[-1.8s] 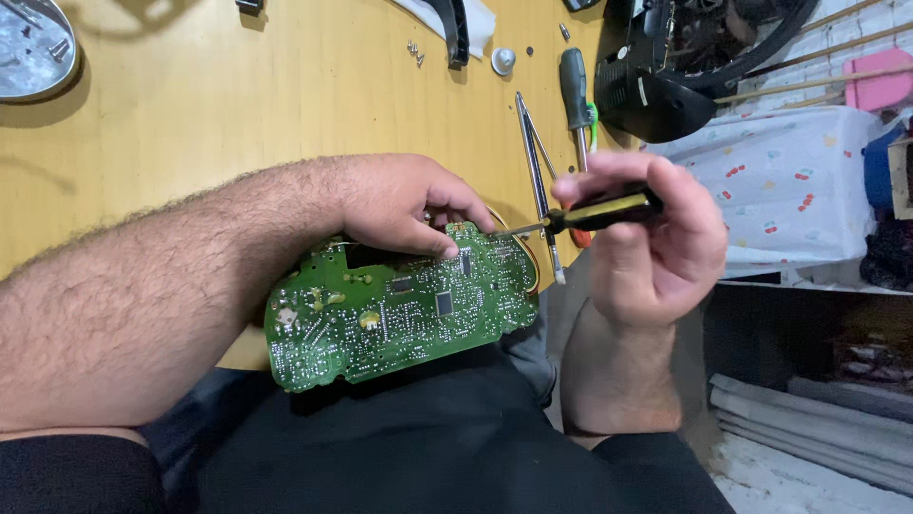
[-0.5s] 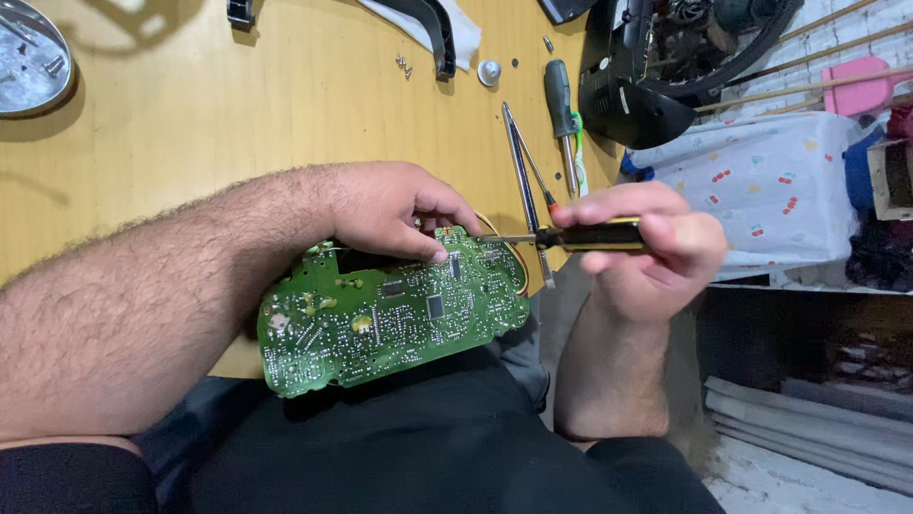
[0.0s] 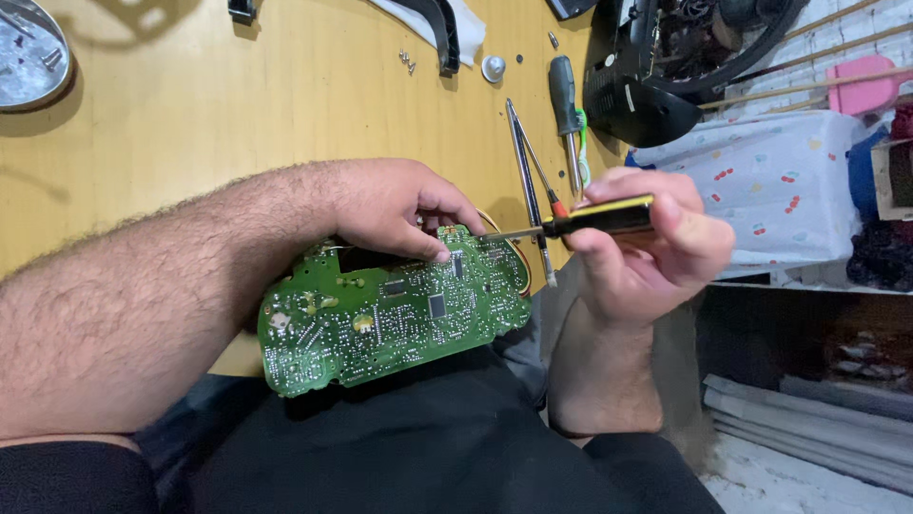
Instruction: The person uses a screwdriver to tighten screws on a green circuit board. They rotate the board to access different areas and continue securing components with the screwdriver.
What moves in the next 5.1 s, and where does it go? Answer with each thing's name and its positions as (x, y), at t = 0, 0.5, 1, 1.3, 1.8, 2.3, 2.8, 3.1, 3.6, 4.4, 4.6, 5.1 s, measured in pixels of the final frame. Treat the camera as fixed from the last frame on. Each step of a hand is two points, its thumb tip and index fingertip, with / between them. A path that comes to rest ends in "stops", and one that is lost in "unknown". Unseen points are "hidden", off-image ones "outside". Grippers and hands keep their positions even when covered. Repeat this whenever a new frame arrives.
green circuit board: (395, 313) (396, 312) (396, 314) (398, 314) (398, 316) (400, 316) (401, 317) (402, 319) (424, 324) (448, 328) stops
black and yellow screwdriver: (571, 224) (573, 225) (572, 236) (575, 238) (585, 239) (592, 231) (584, 240) (592, 223) (623, 257) (640, 259) (630, 259) (628, 252)
left hand: (443, 263)/(484, 241) (443, 262)/(486, 237) (443, 263)/(484, 238) (443, 263)/(485, 240) (446, 266)/(487, 242) (447, 264)/(488, 237) (449, 266)/(486, 240) (448, 266)/(488, 240) (467, 268)/(493, 229) (480, 376)/(460, 307) (486, 378)/(459, 302) (481, 377)/(453, 306)
right hand: (575, 238)/(665, 209) (608, 246)/(663, 207) (607, 259)/(668, 226) (613, 259)/(669, 234) (582, 258)/(678, 229) (578, 249)/(676, 207) (598, 262)/(663, 233) (577, 225)/(670, 195) (621, 259)/(678, 228) (641, 251)/(683, 212) (597, 256)/(675, 225) (611, 242)/(692, 237)

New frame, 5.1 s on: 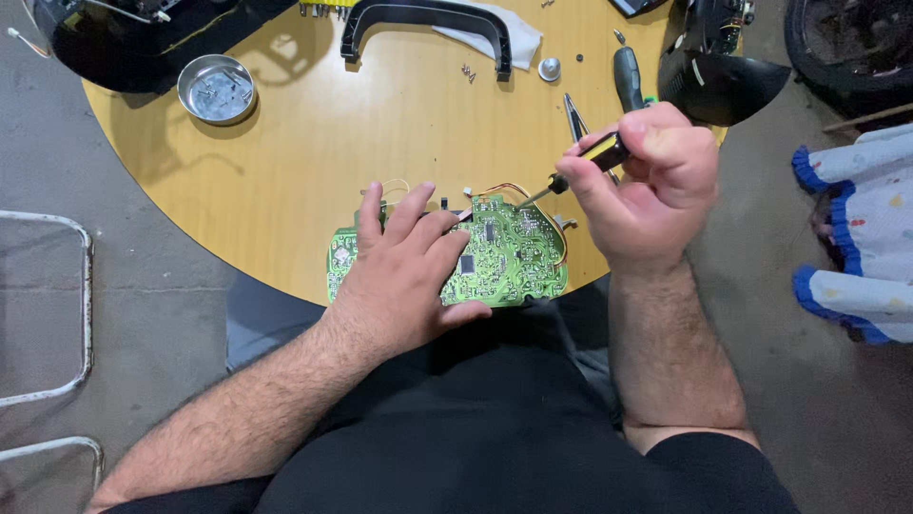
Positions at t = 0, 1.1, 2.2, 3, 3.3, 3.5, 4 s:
black and yellow screwdriver: (576, 168) (562, 172) (565, 167) (564, 170) (565, 172) (581, 186) (656, 226)
left hand: (486, 316)/(458, 245) (488, 318)/(460, 240) (486, 316)/(459, 240) (485, 317)/(460, 240) (486, 316)/(460, 240) (484, 319)/(461, 238) (450, 277)/(453, 207)
right hand: (564, 163)/(634, 145) (570, 184)/(613, 137) (564, 175)/(611, 127) (562, 180)/(611, 132) (566, 182)/(616, 136) (589, 199)/(650, 158) (692, 244)/(733, 225)

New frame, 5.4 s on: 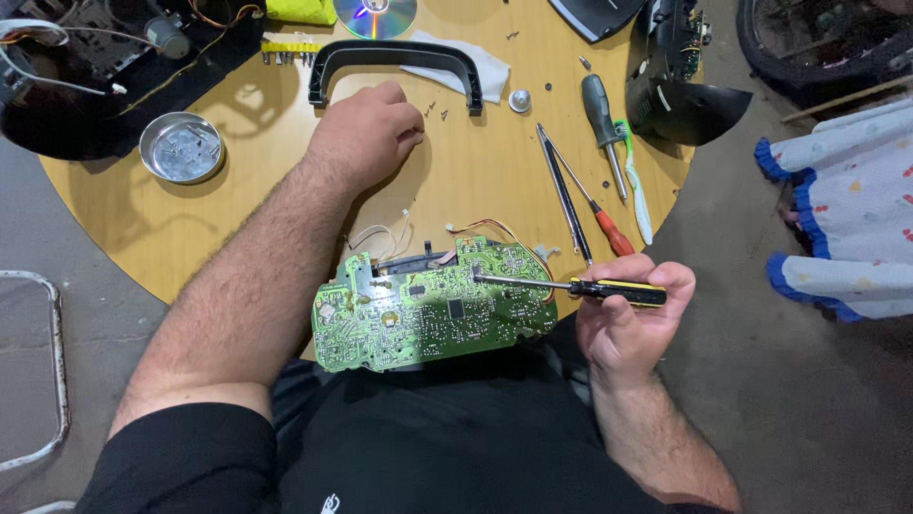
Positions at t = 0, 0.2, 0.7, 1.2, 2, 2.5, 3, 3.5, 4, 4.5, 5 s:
black and yellow screwdriver: (585, 288) (586, 292) (592, 295) (522, 276) (390, 242) (407, 235) stops
small metal screw: hidden hidden hidden (358, 256) (331, 277) hidden hidden hidden hidden hidden hidden
left hand: (418, 133)/(412, 132) (416, 131)/(402, 135) (359, 167)/(356, 161) (351, 260)/(315, 254) (336, 269)/(294, 254) (357, 405)/(312, 265) (370, 367)/(331, 271) (372, 361)/(329, 276) (378, 366)/(331, 274) (372, 365)/(327, 274) (366, 364)/(327, 276)
right hand: (612, 301)/(652, 282) (614, 305)/(654, 288) (624, 313)/(662, 288) (465, 342)/(469, 340) (332, 270)/(336, 271) (359, 269)/(368, 261) (358, 269)/(370, 262) (356, 269)/(368, 260) (356, 276)/(368, 266) (345, 269)/(364, 263) (351, 275)/(363, 262)

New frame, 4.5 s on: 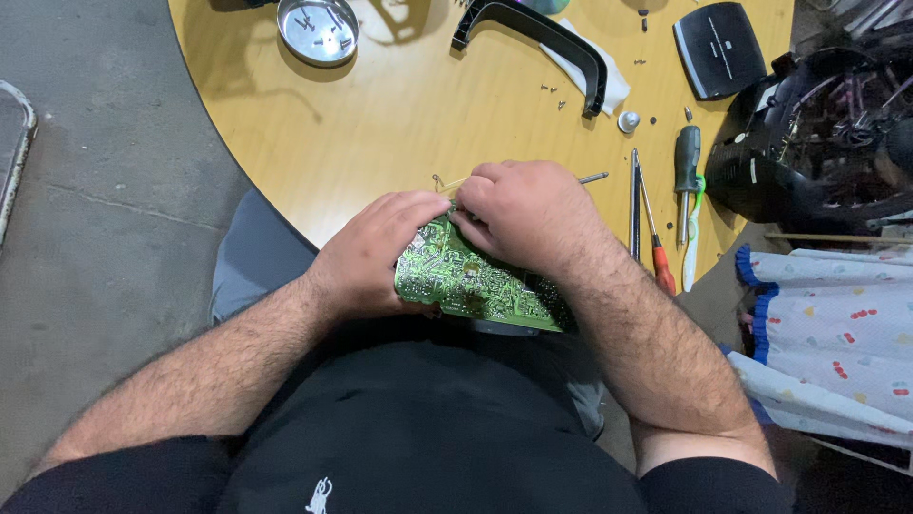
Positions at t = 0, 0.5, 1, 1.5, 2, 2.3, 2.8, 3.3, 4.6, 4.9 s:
black and yellow screwdriver: (538, 198) (537, 200) (551, 199) (576, 196) (528, 195) (523, 193) (518, 180) (512, 185) (524, 183) (512, 173)
left hand: (455, 307)/(447, 206) (455, 304)/(448, 207) (450, 312)/(453, 207) (444, 321)/(458, 217) (444, 318)/(456, 216) (443, 317)/(456, 215) (443, 316)/(454, 210) (443, 315)/(455, 213) (497, 216)/(496, 197) (521, 198)/(499, 183)
right hand: (458, 209)/(481, 209) (460, 216)/(480, 209) (489, 201)/(488, 179) (591, 204)/(615, 160) (536, 204)/(557, 159) (518, 204)/(548, 164) (500, 196)/(552, 145) (509, 198)/(542, 165) (498, 203)/(545, 150) (513, 234)/(531, 137)

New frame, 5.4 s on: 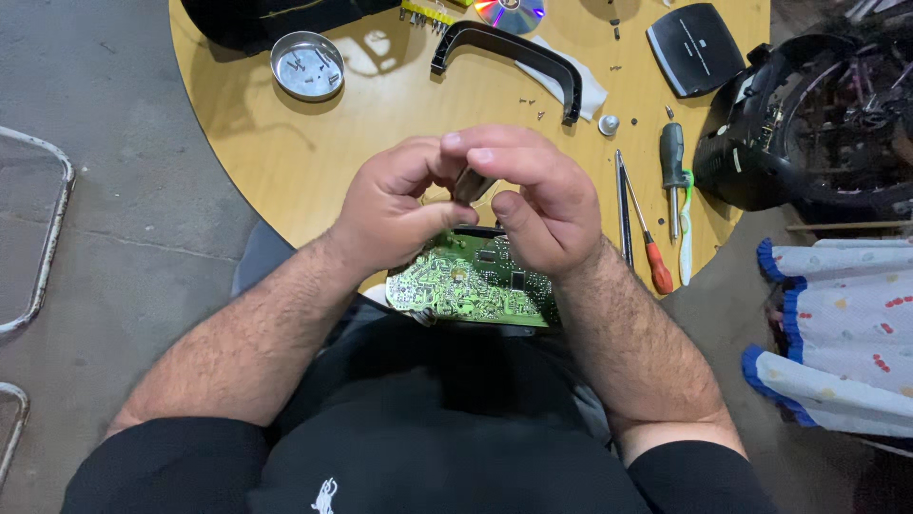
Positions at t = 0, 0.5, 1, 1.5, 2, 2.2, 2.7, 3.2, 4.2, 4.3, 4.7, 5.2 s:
black and yellow screwdriver: (469, 186) (466, 182) (467, 183) (468, 182) (471, 188) (487, 195) (478, 187) (475, 182) (463, 185) (466, 181) (458, 193) (463, 186)
left hand: (483, 216)/(467, 193) (482, 215)/(461, 190) (485, 213)/(465, 190) (483, 215)/(468, 189) (460, 207)/(474, 182) (424, 194)/(434, 171) (428, 222)/(440, 214) stops
right hand: (501, 198)/(471, 157) (477, 188)/(472, 154) (476, 194)/(465, 158) (478, 191)/(466, 159) (463, 202)/(467, 157) (454, 193)/(483, 168) (450, 207)/(466, 141) (447, 199)/(462, 131) (441, 199)/(446, 145) (452, 190)/(450, 140) (433, 208)/(435, 158) (446, 199)/(453, 154)

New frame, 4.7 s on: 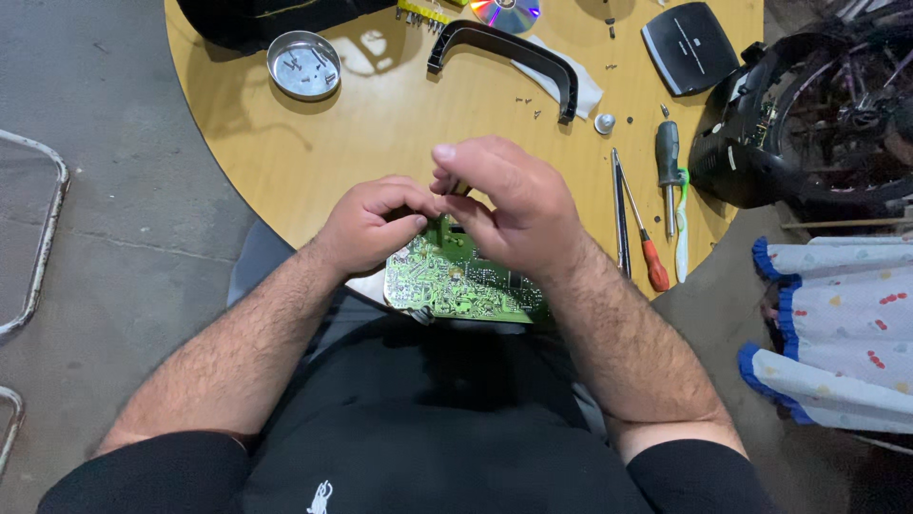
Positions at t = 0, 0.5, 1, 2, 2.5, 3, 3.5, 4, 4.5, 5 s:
black and yellow screwdriver: (456, 187) (462, 181) (464, 173) (464, 183) (486, 180) (686, 134) (581, 101) (555, 94) (554, 96) (701, 289)
right hand: (431, 202)/(433, 152) (445, 193)/(452, 147) (457, 186)/(464, 135) (440, 194)/(449, 150) (482, 185)/(496, 137) (627, 109)/(652, 137) (548, 109)/(529, 94) (521, 97)/(509, 85) (531, 105)/(515, 94) (669, 262)/(655, 267)

